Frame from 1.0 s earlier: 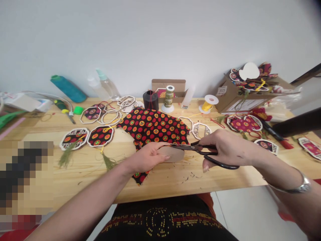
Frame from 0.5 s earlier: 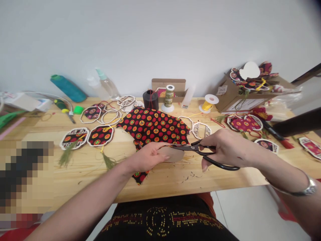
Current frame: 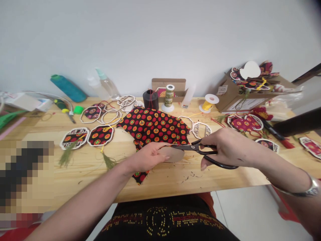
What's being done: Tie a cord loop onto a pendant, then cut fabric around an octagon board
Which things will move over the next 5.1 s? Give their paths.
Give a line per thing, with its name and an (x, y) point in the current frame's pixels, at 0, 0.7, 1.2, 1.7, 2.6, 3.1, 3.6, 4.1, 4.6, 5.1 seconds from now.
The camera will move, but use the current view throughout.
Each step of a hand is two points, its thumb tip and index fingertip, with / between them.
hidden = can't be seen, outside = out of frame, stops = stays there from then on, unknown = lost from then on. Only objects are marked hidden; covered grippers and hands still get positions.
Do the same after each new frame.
right hand: (199, 165)/(214, 155) (194, 165)/(204, 155) (194, 164)/(206, 154) (193, 165)/(202, 153) (193, 165)/(207, 159) (193, 164)/(205, 155) (194, 170)/(202, 154) (191, 167)/(206, 156) stops

